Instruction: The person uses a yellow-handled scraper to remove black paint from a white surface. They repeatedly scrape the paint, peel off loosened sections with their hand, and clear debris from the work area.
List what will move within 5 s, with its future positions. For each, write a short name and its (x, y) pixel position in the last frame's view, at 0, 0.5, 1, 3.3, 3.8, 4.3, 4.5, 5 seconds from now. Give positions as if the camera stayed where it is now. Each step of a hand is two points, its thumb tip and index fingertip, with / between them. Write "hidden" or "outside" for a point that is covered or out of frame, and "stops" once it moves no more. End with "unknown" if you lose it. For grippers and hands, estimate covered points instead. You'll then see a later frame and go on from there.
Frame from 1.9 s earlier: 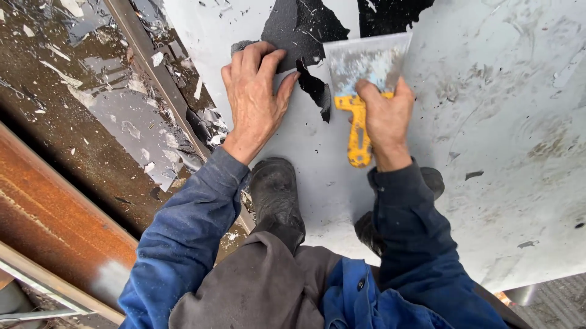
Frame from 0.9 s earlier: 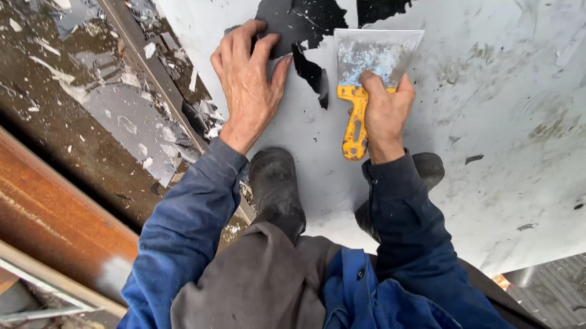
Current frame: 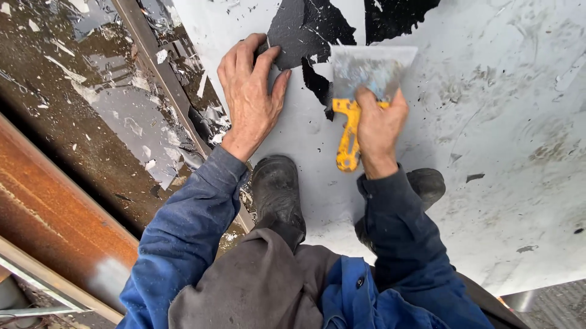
yellow-handled scraper: (359, 101) (424, 56) (419, 43) (352, 60) (341, 53) (364, 51) (353, 39) (342, 34)
right hand: (360, 84)/(363, 74) (423, 48)/(424, 33) (404, 34)/(404, 18) (347, 47)/(347, 41) (338, 35)/(339, 28) (359, 36)/(360, 27) (355, 27)/(360, 18) (344, 20)/(351, 10)

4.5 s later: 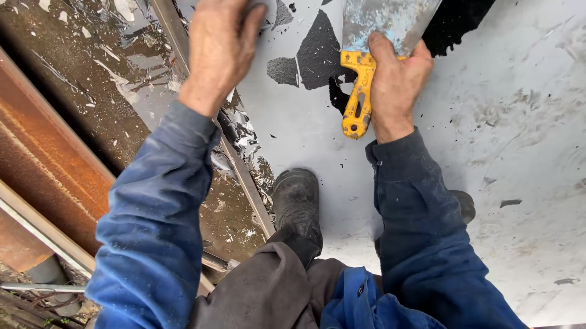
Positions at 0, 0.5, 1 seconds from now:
yellow-handled scraper: (374, 53) (363, 47) (373, 72)
left hand: (254, 9)/(254, 2) (321, 3)/outside (264, 2)/outside
right hand: (377, 42)/(382, 31) (366, 33)/(374, 23) (376, 57)/(385, 43)

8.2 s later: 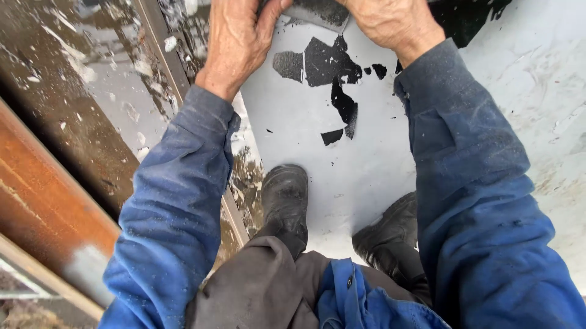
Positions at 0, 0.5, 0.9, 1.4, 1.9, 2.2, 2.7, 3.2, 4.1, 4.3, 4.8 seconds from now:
yellow-handled scraper: hidden outside outside outside (354, 38) (420, 74) (395, 101) (466, 84) (453, 87) (361, 84) (417, 89)
long black paint flake: (344, 106) (344, 106) (344, 106) (344, 106) (355, 130) (353, 142) (338, 143) hidden hidden hidden hidden
left hand: (283, 4)/outside (249, 1)/outside (238, 13)/outside (237, 30)/(231, 15) (232, 31)/(242, 24) (232, 32)/(237, 23) (237, 36)/(246, 28) (233, 36)/(242, 39) (239, 42)/(242, 47) (245, 40)/(244, 36) (243, 36)/(245, 55)

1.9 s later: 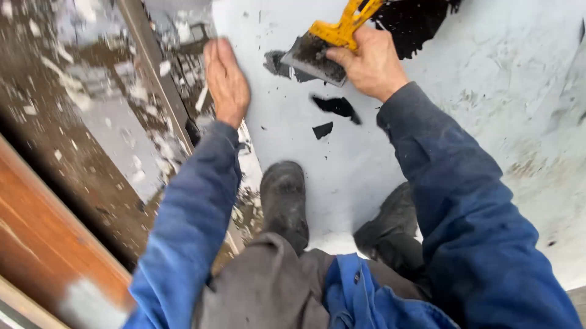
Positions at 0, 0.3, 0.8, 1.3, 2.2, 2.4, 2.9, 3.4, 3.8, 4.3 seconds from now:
yellow-handled scraper: (331, 38) (392, 69) (374, 95) (433, 75) (423, 80) (342, 82) (392, 84) (422, 73) (387, 74) (383, 68)
long black paint flake: (336, 107) (336, 124) (323, 129) hidden hidden hidden hidden hidden hidden hidden
left hand: (224, 39)/(232, 36) (224, 39)/(227, 35) (228, 41)/(236, 37) (224, 43)/(233, 48) (230, 49)/(233, 56) (235, 45)/(234, 46) (234, 43)/(236, 63) (235, 38)/(237, 49) (239, 33)/(239, 56) (238, 32)/(235, 50)
right hand: (349, 42)/(355, 22) (391, 65)/(401, 50) (379, 95)/(385, 82) (388, 86)/(394, 82) (383, 81)/(384, 84) (338, 83)/(352, 76) (380, 83)/(384, 82) (387, 79)/(389, 77) (382, 72)/(380, 80) (381, 71)/(377, 77)

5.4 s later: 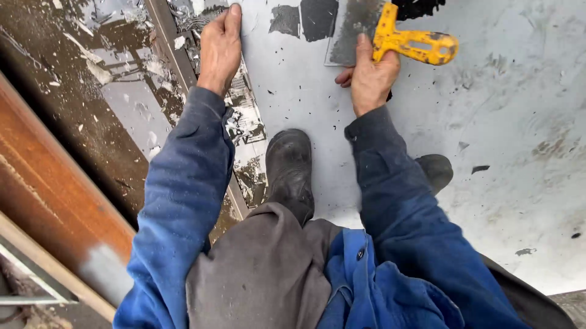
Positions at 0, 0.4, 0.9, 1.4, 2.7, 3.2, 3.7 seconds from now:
yellow-handled scraper: (383, 37) (400, 17) (373, 29) (298, 48) (301, 96) (310, 110) (301, 27)
left hand: (236, 20)/(242, 26) (225, 7)/(226, 16) (219, 13)/(223, 21) (228, 18)/(229, 28) (226, 27)/(228, 30) (224, 15)/(225, 18) (225, 24)/(231, 28)
right hand: (374, 39)/(373, 45) (383, 25)/(384, 26) (362, 29)/(365, 30) (298, 57)/(303, 53) (306, 88)/(296, 67) (313, 90)/(305, 69) (311, 39)/(308, 10)

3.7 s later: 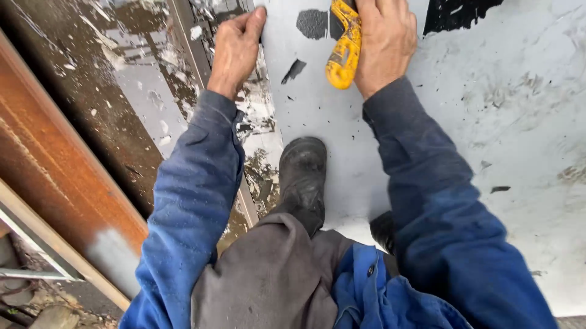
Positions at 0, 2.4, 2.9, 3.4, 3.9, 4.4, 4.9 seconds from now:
yellow-handled scraper: (346, 27) hidden outside outside (340, 6) (358, 20) (374, 33)
left hand: (261, 12)/(264, 16) outside outside outside outside outside outside

